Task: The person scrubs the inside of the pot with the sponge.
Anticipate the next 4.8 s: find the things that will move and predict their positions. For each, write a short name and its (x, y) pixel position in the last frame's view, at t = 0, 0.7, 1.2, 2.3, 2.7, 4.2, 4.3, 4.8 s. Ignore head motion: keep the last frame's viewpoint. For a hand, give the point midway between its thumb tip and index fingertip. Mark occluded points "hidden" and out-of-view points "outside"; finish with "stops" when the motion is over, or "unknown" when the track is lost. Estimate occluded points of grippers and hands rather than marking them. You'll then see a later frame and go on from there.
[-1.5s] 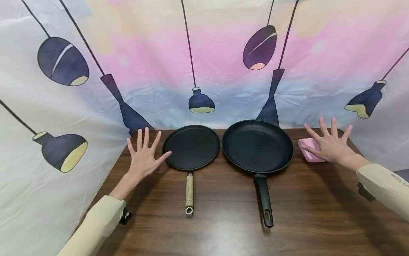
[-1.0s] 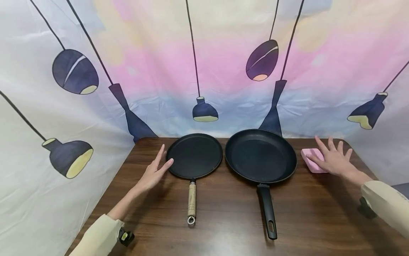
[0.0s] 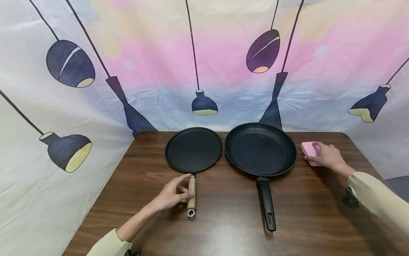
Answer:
pink sponge: (313, 153) (253, 127) (206, 136) (207, 145) (205, 152) (199, 160) (199, 160) (190, 161)
right hand: (308, 151) (247, 128) (200, 138) (203, 147) (202, 156) (197, 160) (198, 160) (185, 163)

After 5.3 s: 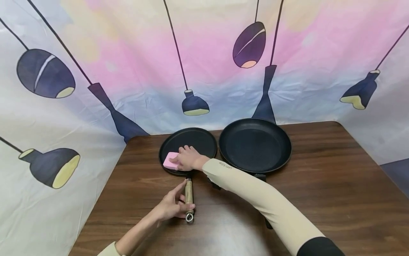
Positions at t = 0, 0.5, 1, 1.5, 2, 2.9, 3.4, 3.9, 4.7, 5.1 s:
pink sponge: (174, 161) (170, 152) (172, 145) (188, 136) (195, 138) (194, 157) (179, 163) (170, 152) (184, 136) (195, 135)
right hand: (167, 165) (165, 153) (166, 145) (182, 136) (192, 141) (189, 160) (175, 167) (165, 154) (178, 138) (191, 136)

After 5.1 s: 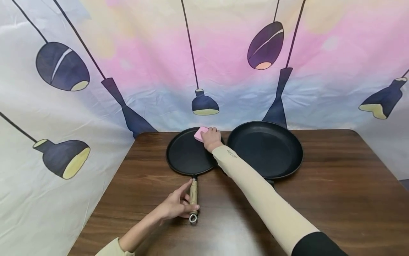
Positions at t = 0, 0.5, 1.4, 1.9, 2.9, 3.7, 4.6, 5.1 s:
pink sponge: (203, 135) (206, 143) (196, 164) (204, 140) (202, 139) (204, 136) (200, 138) (189, 158)
right hand: (199, 135) (203, 149) (194, 165) (199, 145) (194, 145) (198, 138) (196, 143) (188, 162)

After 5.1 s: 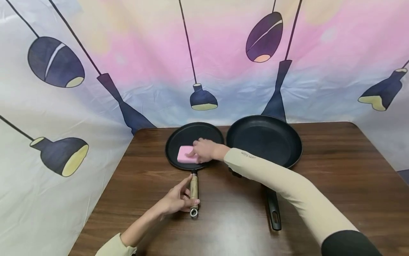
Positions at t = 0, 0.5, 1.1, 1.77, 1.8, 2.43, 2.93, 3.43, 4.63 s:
pink sponge: (189, 154) (198, 131) (185, 155) (176, 144) (176, 145) (195, 158) (222, 128) hidden (283, 127)
left hand: (191, 189) (190, 189) (190, 189) (190, 190) (190, 189) (190, 189) (194, 182) (241, 186) (273, 197)
right hand: (187, 158) (192, 134) (182, 158) (173, 146) (172, 148) (191, 162) (219, 132) unknown

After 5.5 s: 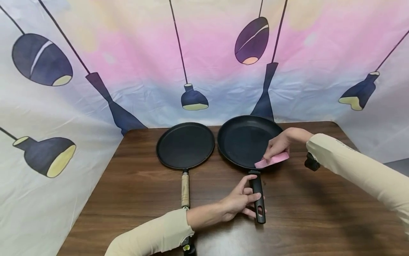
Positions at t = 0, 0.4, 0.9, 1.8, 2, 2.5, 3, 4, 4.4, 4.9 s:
pink sponge: (272, 159) (252, 160) (230, 143) (237, 137) (239, 136) (260, 124) (252, 131) (235, 146) (237, 142) (244, 156)
right hand: (264, 164) (244, 158) (224, 141) unknown

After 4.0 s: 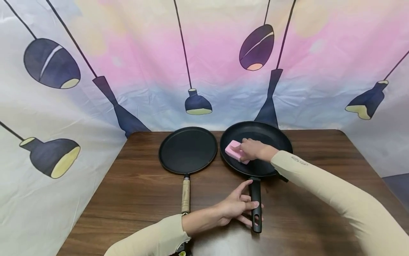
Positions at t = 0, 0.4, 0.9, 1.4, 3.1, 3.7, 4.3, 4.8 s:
pink sponge: (238, 151) (240, 147) (247, 161) (240, 142) hidden (245, 139) (259, 162) (250, 138)
right hand: (232, 153) (233, 150) (242, 164) (235, 146) unknown

